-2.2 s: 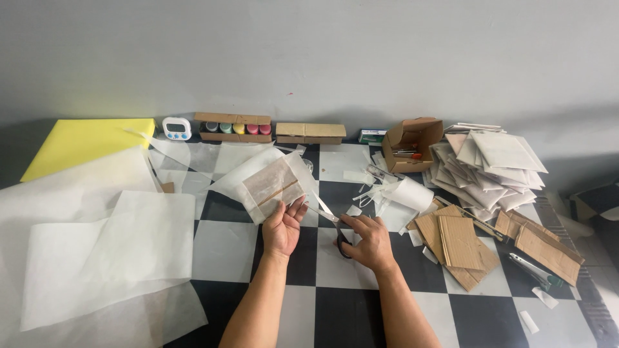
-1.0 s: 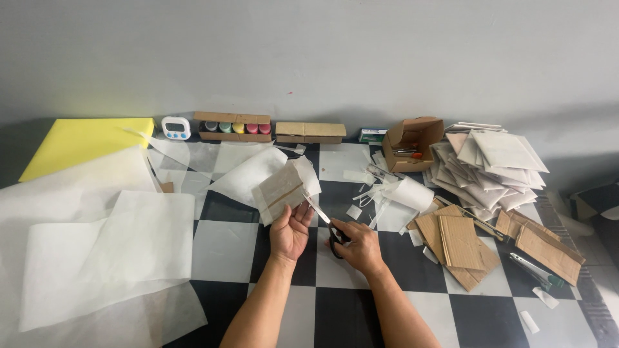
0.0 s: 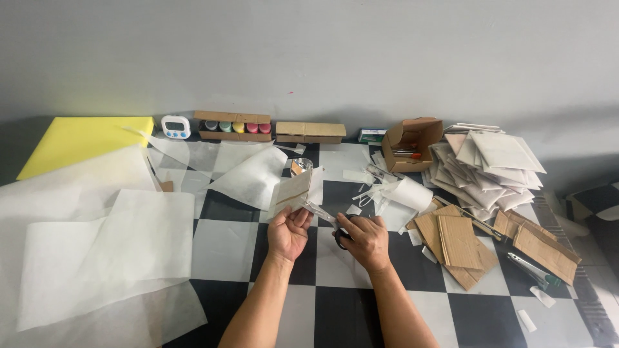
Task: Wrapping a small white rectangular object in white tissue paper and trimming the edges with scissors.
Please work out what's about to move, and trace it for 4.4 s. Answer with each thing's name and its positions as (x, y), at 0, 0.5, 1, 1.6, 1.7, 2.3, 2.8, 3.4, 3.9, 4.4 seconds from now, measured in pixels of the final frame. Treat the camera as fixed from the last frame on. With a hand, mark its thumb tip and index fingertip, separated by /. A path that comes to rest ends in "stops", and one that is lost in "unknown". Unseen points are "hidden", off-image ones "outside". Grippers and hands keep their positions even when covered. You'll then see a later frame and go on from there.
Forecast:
tissue-wrapped cardboard rectangle: (294, 192) (295, 192) (295, 193) (293, 190) (291, 191) (328, 221) stops
black-handled scissors: (332, 220) (333, 220) (333, 220) (369, 200) (373, 197) (373, 200) (380, 197) (387, 204) stops
small plastic cup of white glue: (300, 167) (300, 167) (300, 167) (300, 167) (300, 167) (300, 167) (300, 167) (309, 199) (309, 203) (311, 206)
small cardboard glue spreader: (296, 168) (296, 168) (296, 168) (296, 168) (296, 168) (296, 168) (296, 168) hidden hidden (317, 207)
left hand: (288, 205)/(293, 208) (288, 205)/(295, 206) (289, 206)/(298, 205) (290, 205)/(302, 202) (290, 203)/(302, 203) (316, 227)/(307, 235) (305, 187)/(273, 163) (307, 211)/(306, 189) stops
right hand: (339, 232)/(338, 217) (341, 230)/(340, 215) (343, 229)/(340, 216) (371, 219)/(376, 201) (372, 219)/(380, 200) (377, 216)/(379, 212) (376, 215)/(379, 204) (324, 203)/(314, 198) (321, 206)/(319, 204) (319, 211)/(320, 210)

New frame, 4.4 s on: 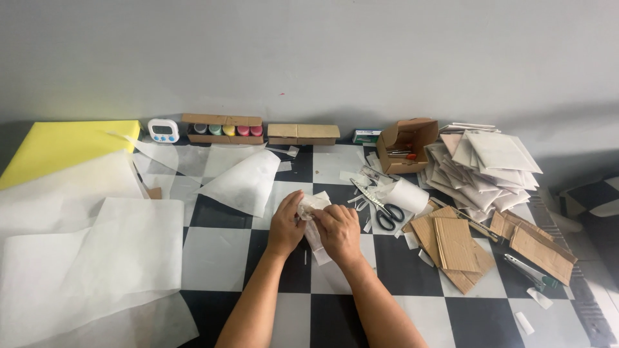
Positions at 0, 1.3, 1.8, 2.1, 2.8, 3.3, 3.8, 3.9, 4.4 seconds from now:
tissue-wrapped cardboard rectangle: (317, 235) (321, 231) (309, 255) (310, 260) (328, 267) (329, 275) (349, 285) (349, 283) (352, 280)
small plastic cup of white glue: (305, 212) (299, 171) stops
small cardboard glue spreader: (311, 213) (354, 200) (349, 208) (341, 214) (347, 209) (358, 205) (346, 223) stops
left hand: (301, 216)/(302, 193) (325, 231)/(327, 220) (322, 238)/(322, 225) (320, 243)/(321, 231) (328, 238)/(307, 220) (331, 237)/(323, 221) (336, 240)/(339, 219) (337, 238)/(340, 217) (336, 237)/(340, 214)
right hand: (314, 216)/(315, 215) (366, 198)/(363, 195) (353, 207)/(352, 197) (344, 211)/(342, 200) (357, 207)/(360, 195) (366, 206)/(373, 193) (350, 224)/(354, 219) stops

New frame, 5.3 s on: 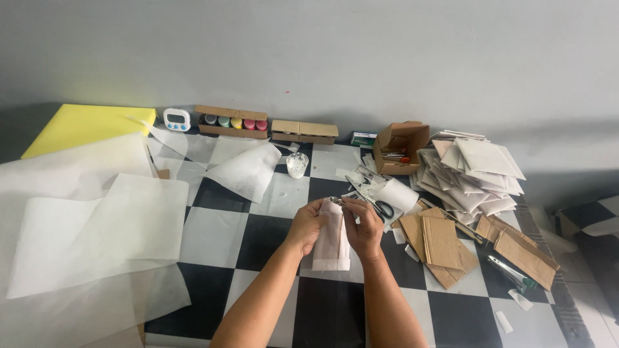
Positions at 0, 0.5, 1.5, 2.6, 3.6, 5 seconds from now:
left hand: (332, 220)/(335, 200) (330, 218)/(334, 199) (320, 214)/(325, 199) (319, 220)/(325, 198) (312, 221)/(319, 194) (308, 227)/(317, 194)
right hand: (345, 205)/(346, 204) (345, 206)/(345, 205) (339, 205)/(339, 203) (339, 201)/(343, 200) (340, 205)/(341, 204) (352, 199)/(360, 195)

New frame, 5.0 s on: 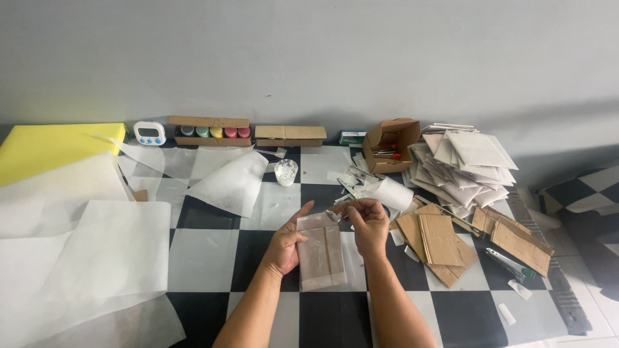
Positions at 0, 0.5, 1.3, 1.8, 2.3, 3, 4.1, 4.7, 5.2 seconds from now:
small cardboard glue spreader: (339, 209) (333, 208) (331, 210) (337, 206) (324, 213) (334, 209) (345, 201) (341, 207) (325, 214)
left hand: (304, 240)/(310, 204) (304, 238)/(310, 204) (312, 241)/(313, 206) (314, 240)/(311, 205) (328, 237)/(326, 220) (321, 234)/(322, 214) (311, 230)/(310, 206) (310, 231)/(313, 206) (314, 232)/(317, 209)
right hand: (347, 208)/(356, 203) (342, 208)/(349, 202) (341, 209)/(349, 201) (345, 207)/(350, 199) (331, 215)/(337, 204) (343, 210)/(351, 202) (357, 204)/(364, 196) (341, 207)/(343, 202) (333, 216)/(333, 214)

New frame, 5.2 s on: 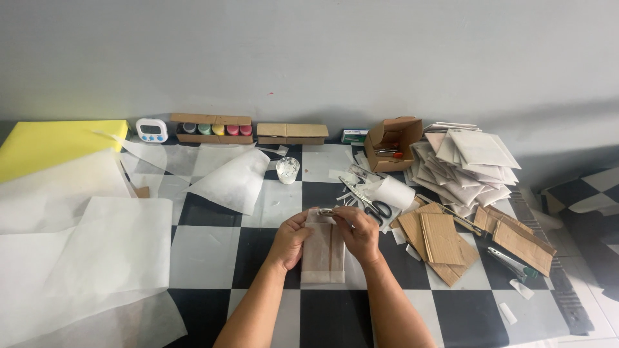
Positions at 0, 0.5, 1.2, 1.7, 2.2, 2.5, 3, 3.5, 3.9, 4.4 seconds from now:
tissue-wrapped cardboard rectangle: (323, 247) (323, 246) (321, 245) (322, 245) (319, 241) (314, 240) (308, 237) (310, 230) (314, 234) (319, 243)
small cardboard glue spreader: (327, 212) (340, 200) (331, 205) (324, 208) (329, 207) (353, 196) (291, 163) (285, 170) stops
left hand: (315, 230)/(319, 207) (314, 230)/(317, 207) (315, 230)/(318, 208) (315, 230)/(317, 209) (311, 226)/(312, 203) (303, 225)/(302, 203) (294, 222)/(290, 202) (295, 216)/(291, 194) (303, 215)/(306, 209) (304, 218)/(307, 211)
right hand: (334, 214)/(335, 212) (350, 206)/(352, 206) (338, 214)/(336, 215) (330, 215)/(329, 218) (334, 215)/(336, 217) (362, 198)/(361, 194) (299, 168)/(298, 162) (319, 218)/(317, 211) (321, 215)/(321, 212) (324, 216)/(323, 207)

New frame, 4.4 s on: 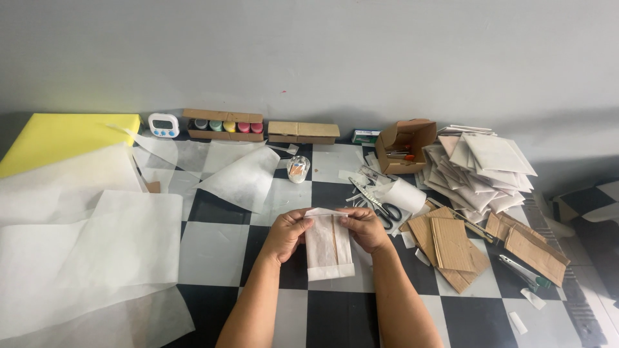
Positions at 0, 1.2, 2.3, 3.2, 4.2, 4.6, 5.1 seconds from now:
tissue-wrapped cardboard rectangle: (329, 245) (318, 230) (321, 219) stops
left hand: (315, 219)/(318, 212) (321, 237)/(316, 218) (317, 223)/(317, 207) (318, 224)/(322, 208) (317, 224)/(322, 207) (322, 222)/(321, 206) (329, 229)/(319, 207)
right hand: (335, 218)/(335, 209) (346, 220)/(339, 205) (348, 213)/(345, 209) (340, 226)/(330, 206) (344, 230)/(324, 211) (350, 244)/(329, 228) (340, 240)/(334, 227)

